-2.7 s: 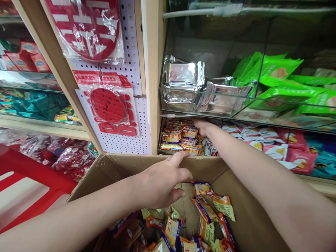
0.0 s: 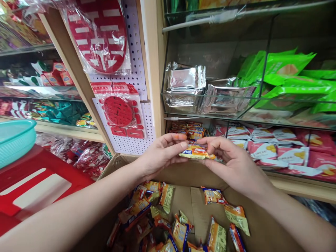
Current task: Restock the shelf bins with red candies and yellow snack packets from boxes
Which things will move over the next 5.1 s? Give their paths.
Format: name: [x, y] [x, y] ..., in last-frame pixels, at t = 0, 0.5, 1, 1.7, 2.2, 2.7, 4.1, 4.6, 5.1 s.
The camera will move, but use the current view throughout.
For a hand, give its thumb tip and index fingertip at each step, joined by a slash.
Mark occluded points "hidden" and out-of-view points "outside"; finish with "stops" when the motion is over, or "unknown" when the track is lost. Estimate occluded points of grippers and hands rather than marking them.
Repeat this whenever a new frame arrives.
yellow-orange snack packet with blue edge: [197, 152] [191, 145] [191, 146] [186, 149] hidden hidden hidden hidden hidden
yellow-orange snack packet with blue edge: [180, 233] [180, 233] [180, 233] [180, 233] [180, 233] [180, 233] [180, 233] [180, 233] [175, 203]
left hand: [188, 143]/[188, 140] [186, 149]/[182, 126] [191, 160]/[192, 136] [191, 151]/[181, 139] [190, 174]/[197, 166] [187, 181]/[193, 172] [189, 190]/[195, 177] [179, 175]/[188, 180] [185, 184]/[195, 179]
right hand: [203, 158]/[209, 155] [201, 158]/[208, 150] [211, 143]/[212, 141] [189, 165]/[188, 156] [209, 142]/[207, 140] [195, 141]/[198, 141] [196, 149]/[194, 148] [194, 226]/[194, 219] [180, 243]/[178, 227]

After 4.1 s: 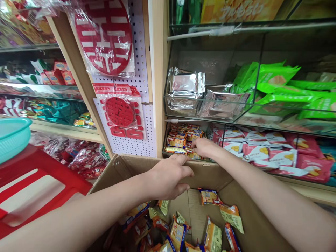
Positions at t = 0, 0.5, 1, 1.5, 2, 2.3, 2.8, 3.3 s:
yellow-orange snack packet with blue edge: [177, 234] [177, 234] [174, 200] [171, 163] [181, 150] [182, 144] [184, 144] [190, 145]
left hand: [189, 189]/[194, 177] [180, 175]/[188, 179] [185, 183]/[194, 179] [177, 132]/[189, 141] [183, 144]/[183, 132] [182, 142]/[181, 130] [177, 133]/[179, 129] [179, 149]/[178, 125]
right hand: [194, 150]/[193, 149] [194, 222]/[194, 216] [179, 242]/[176, 227] [187, 161]/[185, 163] [185, 141]/[182, 135] [192, 135]/[191, 131] [188, 144]/[187, 138] [193, 144]/[196, 142]

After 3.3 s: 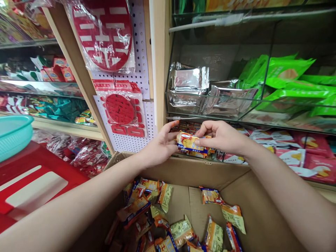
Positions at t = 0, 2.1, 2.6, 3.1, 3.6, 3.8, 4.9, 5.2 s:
left hand: [181, 147]/[180, 122] [180, 170]/[185, 159] [181, 170]/[186, 160] [182, 171]/[187, 159] [181, 170]/[184, 160] [180, 171]/[183, 160] [184, 172]/[185, 163] [184, 172]/[185, 162]

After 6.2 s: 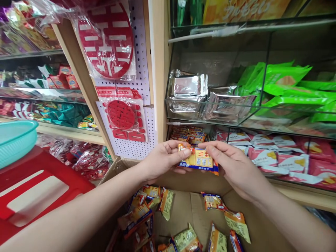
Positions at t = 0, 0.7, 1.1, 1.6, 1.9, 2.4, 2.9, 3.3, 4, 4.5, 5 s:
yellow-orange snack packet with blue edge: [198, 159] [198, 138] hidden hidden hidden hidden hidden hidden hidden hidden hidden
yellow-orange snack packet with blue edge: [186, 240] [186, 240] [186, 240] [186, 240] [186, 240] [191, 207] [195, 169] [195, 159] [192, 148] [189, 148] [186, 150]
left hand: [192, 151]/[191, 147] [182, 158]/[187, 156] [182, 158]/[185, 158] [183, 159]/[186, 160] [183, 158]/[186, 159] [186, 162]/[191, 163] [193, 152]/[196, 155] [188, 147]/[186, 144] [183, 141]/[179, 139] [183, 139]/[183, 131] [184, 146]/[181, 130]
right hand: [207, 147]/[198, 143] [206, 141]/[201, 135] [203, 143]/[199, 139] [196, 144]/[200, 135] [191, 179]/[193, 181] outside/[185, 242] [192, 160]/[191, 161] [193, 168]/[190, 152] [201, 149]/[203, 147] [199, 160]/[198, 156] [197, 153]/[201, 150]

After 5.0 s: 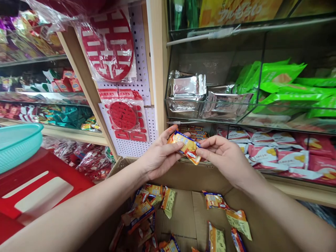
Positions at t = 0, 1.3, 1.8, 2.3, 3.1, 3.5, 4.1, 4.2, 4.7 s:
yellow-orange snack packet with blue edge: hidden hidden hidden hidden hidden [189, 237] [202, 163] [203, 161] [200, 158]
left hand: [183, 143]/[180, 128] [191, 177]/[196, 171] [189, 179]/[194, 171] [189, 175]/[193, 169] [194, 184]/[199, 176] [197, 178]/[200, 176] [200, 167]/[198, 150] [198, 162]/[197, 144] [195, 167]/[195, 142]
right hand: [197, 150]/[201, 147] [217, 134]/[214, 135] [200, 124]/[204, 125] [206, 129]/[204, 132] outside [200, 246]/[192, 232] [211, 149]/[208, 161] [215, 146]/[210, 158] [211, 147]/[206, 155]

